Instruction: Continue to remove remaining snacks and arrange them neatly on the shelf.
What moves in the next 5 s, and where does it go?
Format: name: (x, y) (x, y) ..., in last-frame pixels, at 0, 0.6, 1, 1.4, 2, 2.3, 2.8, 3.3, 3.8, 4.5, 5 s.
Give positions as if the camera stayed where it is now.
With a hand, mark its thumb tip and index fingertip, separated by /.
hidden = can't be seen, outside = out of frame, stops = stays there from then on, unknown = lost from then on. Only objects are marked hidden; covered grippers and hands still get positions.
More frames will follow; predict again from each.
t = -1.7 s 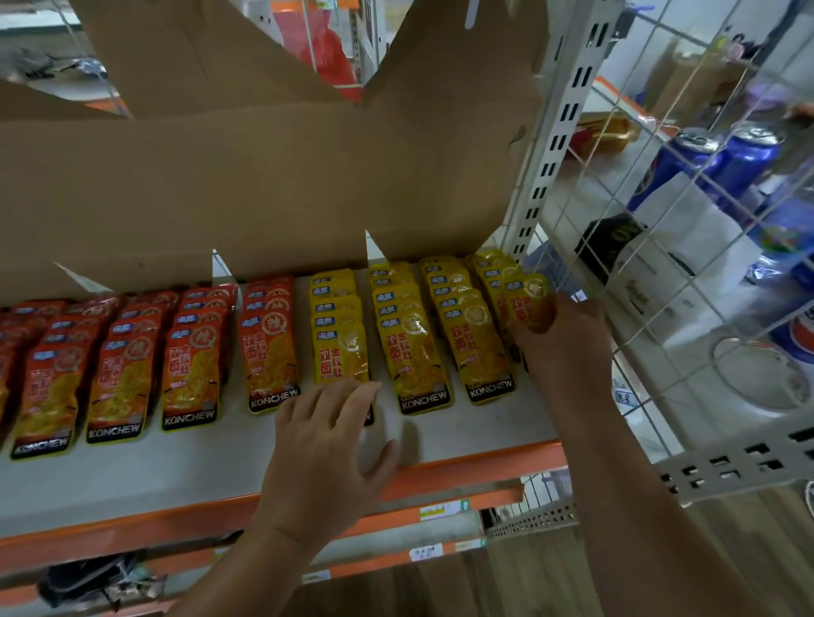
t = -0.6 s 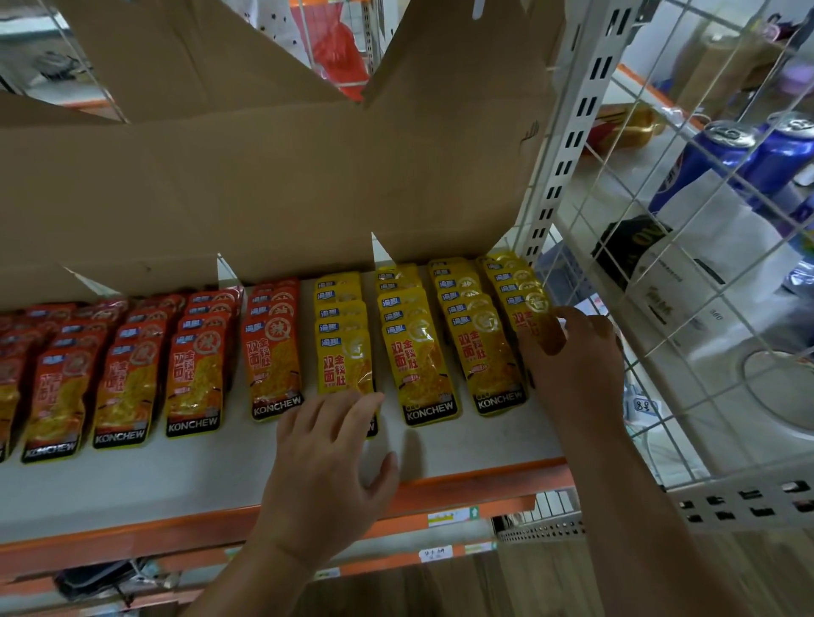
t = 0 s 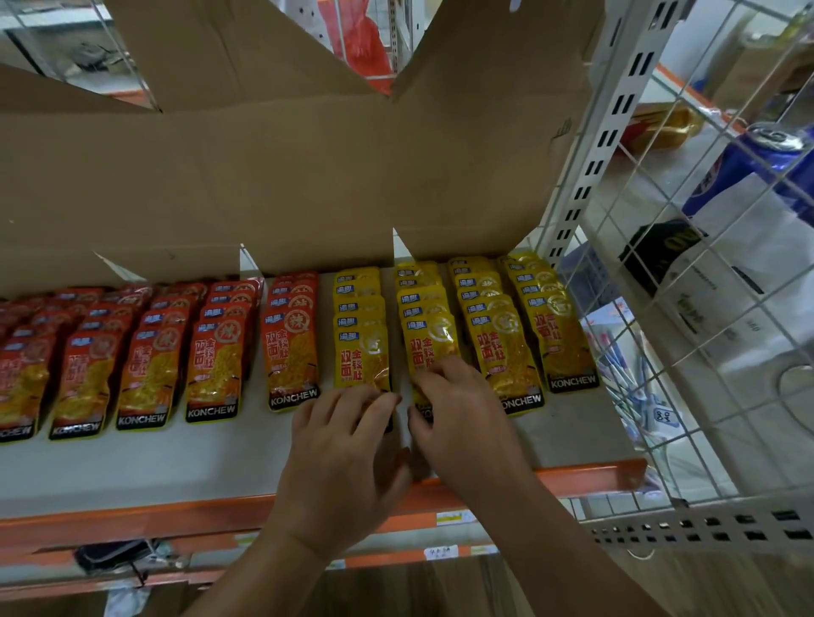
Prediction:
yellow snack packet: (432, 355) (432, 360) (433, 360) (433, 362) (428, 362) (433, 367) stops
left hand: (405, 459)/(389, 400) (402, 458)/(389, 403) (403, 457)/(390, 404) (405, 457)/(392, 403) (405, 462)/(408, 414) stops
right hand: (411, 407)/(415, 381) (431, 384)/(436, 367) (431, 385)/(440, 361) (433, 376)/(441, 355) (431, 358)/(436, 341) (444, 318)/(446, 302) (454, 275)/(444, 289) (459, 278)/(449, 294) (427, 294)/(433, 298) (441, 303)/(440, 307) (440, 295)/(434, 299)

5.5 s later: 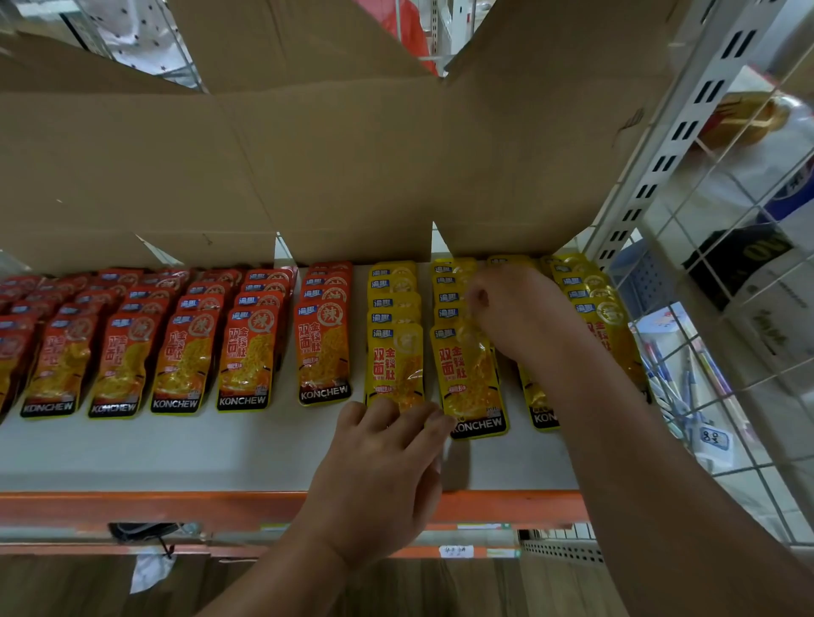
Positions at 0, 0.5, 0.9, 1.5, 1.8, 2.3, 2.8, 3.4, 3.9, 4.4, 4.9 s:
yellow snack packet: (469, 379) (468, 382) (470, 373) (466, 371) (466, 371) (464, 359) stops
left hand: (436, 463)/(447, 421) (438, 461)/(449, 425) (436, 457)/(450, 422) (436, 456)/(450, 421) (435, 457)/(449, 422) (430, 463)/(435, 414) (423, 460)/(414, 392) outside unknown
right hand: (484, 288)/(476, 303) (493, 313)/(474, 312) (503, 310)/(482, 302) (502, 308)/(484, 307) (500, 307)/(487, 309) (501, 302)/(487, 307) (422, 387)/(446, 344) outside unknown

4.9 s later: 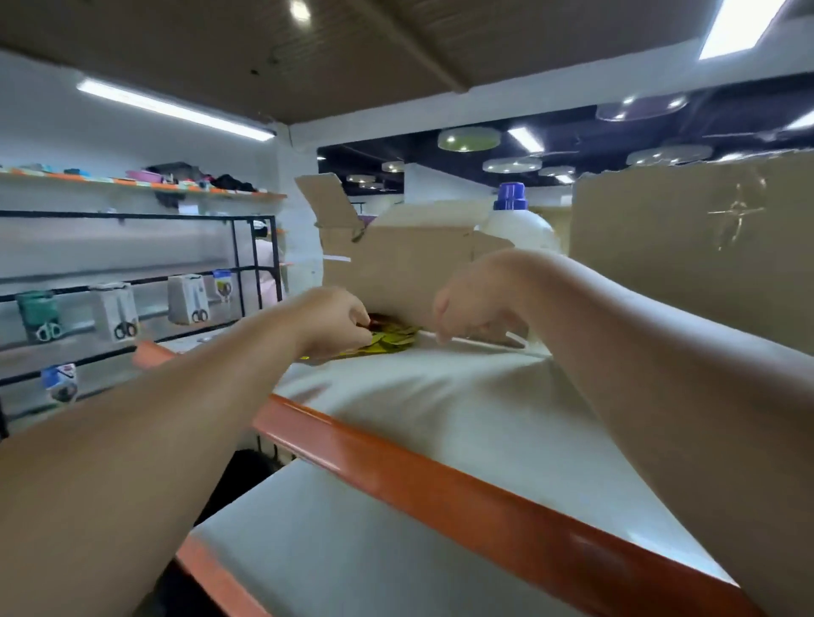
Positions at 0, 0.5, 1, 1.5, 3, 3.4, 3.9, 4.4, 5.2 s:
yellow snack packet: hidden hidden hidden (386, 319) (678, 397) hidden hidden hidden hidden
yellow snack packet: hidden (394, 331) (397, 339) (461, 355) (798, 434) hidden hidden hidden hidden
left hand: (363, 337)/(370, 333) (375, 335)/(367, 337) (368, 326)/(363, 329) (360, 280)/(359, 292) (670, 417)/(653, 388) unknown
right hand: (435, 334)/(442, 329) (396, 344)/(397, 347) (399, 350)/(402, 352) (489, 328)/(489, 332) outside/(803, 447) unknown

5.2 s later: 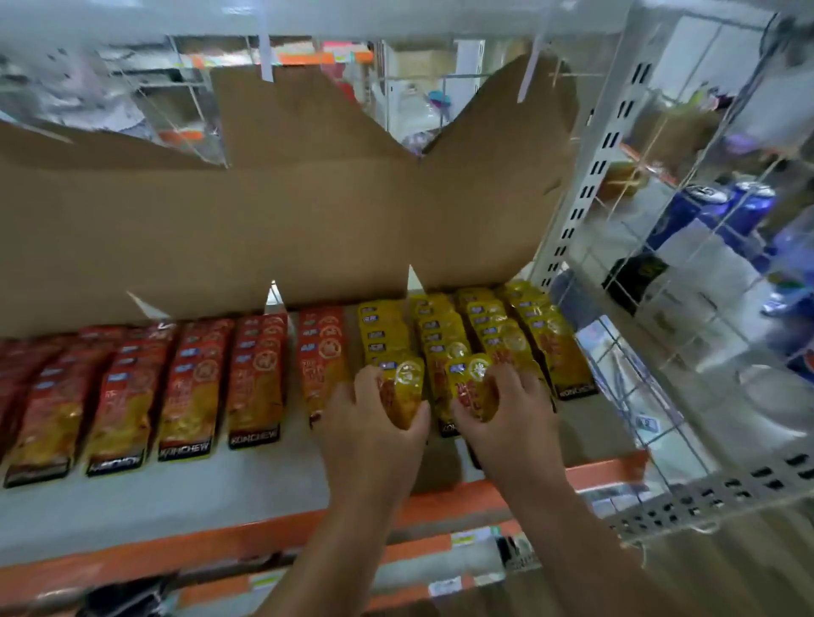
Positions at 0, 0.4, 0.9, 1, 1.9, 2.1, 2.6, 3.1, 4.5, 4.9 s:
yellow snack packet: (401, 397) (399, 402) (399, 403) (399, 404) (400, 414) (400, 414) (400, 414) (400, 414) hidden hidden
yellow snack packet: (476, 394) (465, 393) (466, 397) (464, 398) (454, 394) (455, 394) (459, 397) (460, 401) hidden hidden
left hand: (425, 403)/(380, 372) (427, 403)/(376, 391) (427, 402)/(371, 384) (427, 402)/(370, 383) (406, 422)/(375, 395) (405, 423)/(375, 395) (404, 423)/(377, 396) (412, 430)/(391, 403) unknown
right hand: (452, 403)/(484, 383) (445, 400)/(475, 379) (444, 401)/(476, 387) (444, 402)/(474, 388) (428, 395)/(463, 377) (427, 395)/(463, 377) (445, 397)/(471, 386) (452, 405)/(468, 393) unknown

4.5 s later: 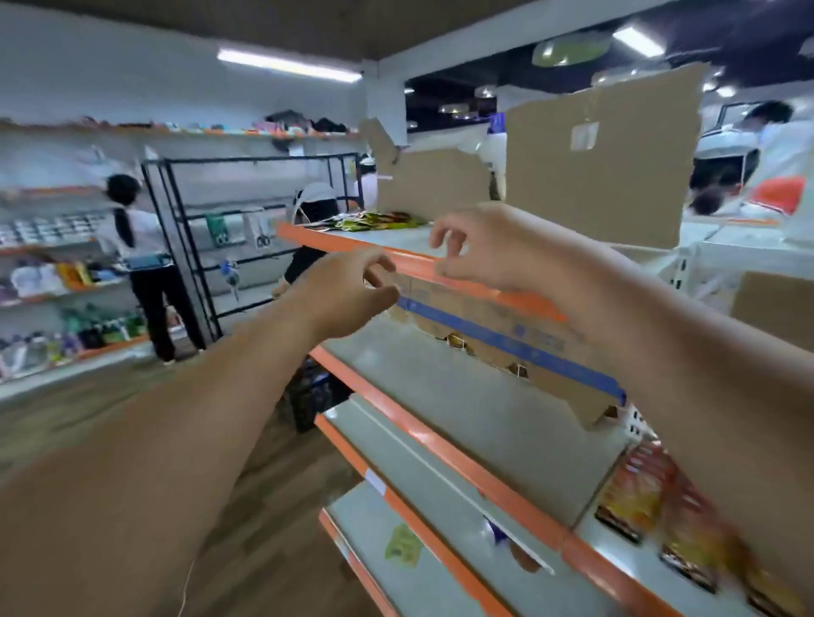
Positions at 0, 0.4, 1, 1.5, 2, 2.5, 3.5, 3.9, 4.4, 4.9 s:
red snack packet: hidden hidden hidden hidden (382, 217) (387, 220) (393, 223) (425, 236) (626, 251) outside
yellow snack packet: hidden hidden hidden (377, 220) (397, 226) (418, 228) (430, 231) (471, 243) (719, 307) outside
left hand: (395, 290)/(396, 276) (392, 229)/(393, 224) (385, 220)/(390, 214) (377, 217)/(386, 214) (384, 218)/(381, 215) (383, 221)/(382, 224) (392, 230)/(396, 227) (427, 241)/(435, 230) (624, 269)/(630, 248) outside
right hand: (435, 267)/(432, 252) (453, 221)/(455, 222) (423, 215)/(432, 214) (384, 226)/(388, 229) (394, 226)/(401, 227) (408, 230)/(425, 228) (411, 234)/(429, 229) (455, 246)/(473, 241) (669, 305)/(714, 286) outside

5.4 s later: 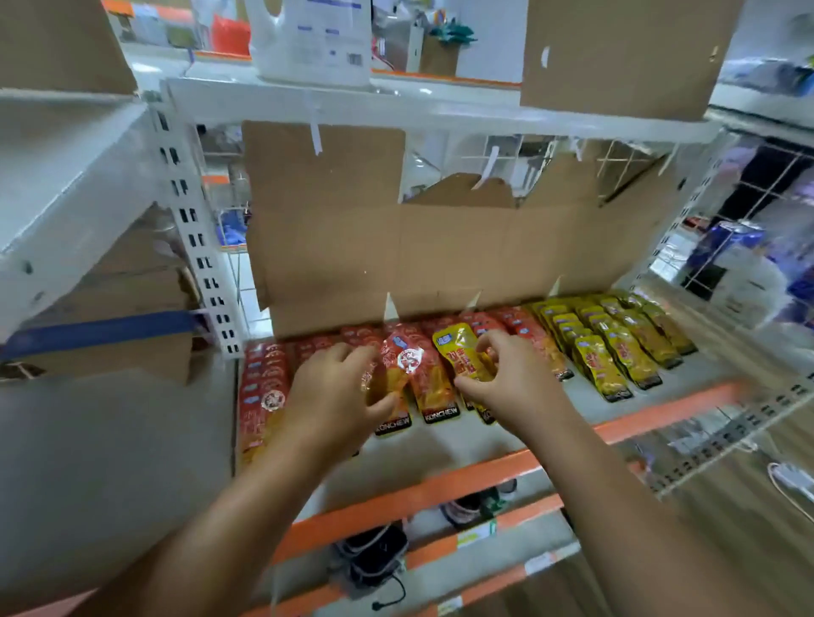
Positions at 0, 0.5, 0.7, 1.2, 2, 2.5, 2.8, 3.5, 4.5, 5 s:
red snack packet: (392, 375) (389, 399) (392, 397) (390, 396) (389, 404) (389, 404) hidden hidden hidden hidden
yellow snack packet: (467, 363) (439, 348) (445, 348) (456, 348) (535, 337) (658, 350) (668, 341) (660, 344) hidden hidden
left hand: (395, 396)/(374, 359) (405, 408)/(365, 390) (413, 398)/(364, 389) (409, 395)/(363, 389) (511, 365)/(482, 345) (628, 370)/(602, 349) (640, 375)/(619, 357) (633, 374)/(614, 357) (388, 479)/(318, 429) unknown
right hand: (456, 379)/(475, 357) (431, 367)/(442, 346) (438, 366)/(447, 344) (453, 365)/(459, 344) (531, 351)/(536, 336) (646, 360)/(662, 348) (662, 348)/(670, 339) (654, 354)/(665, 341) (432, 453)/(415, 409) unknown

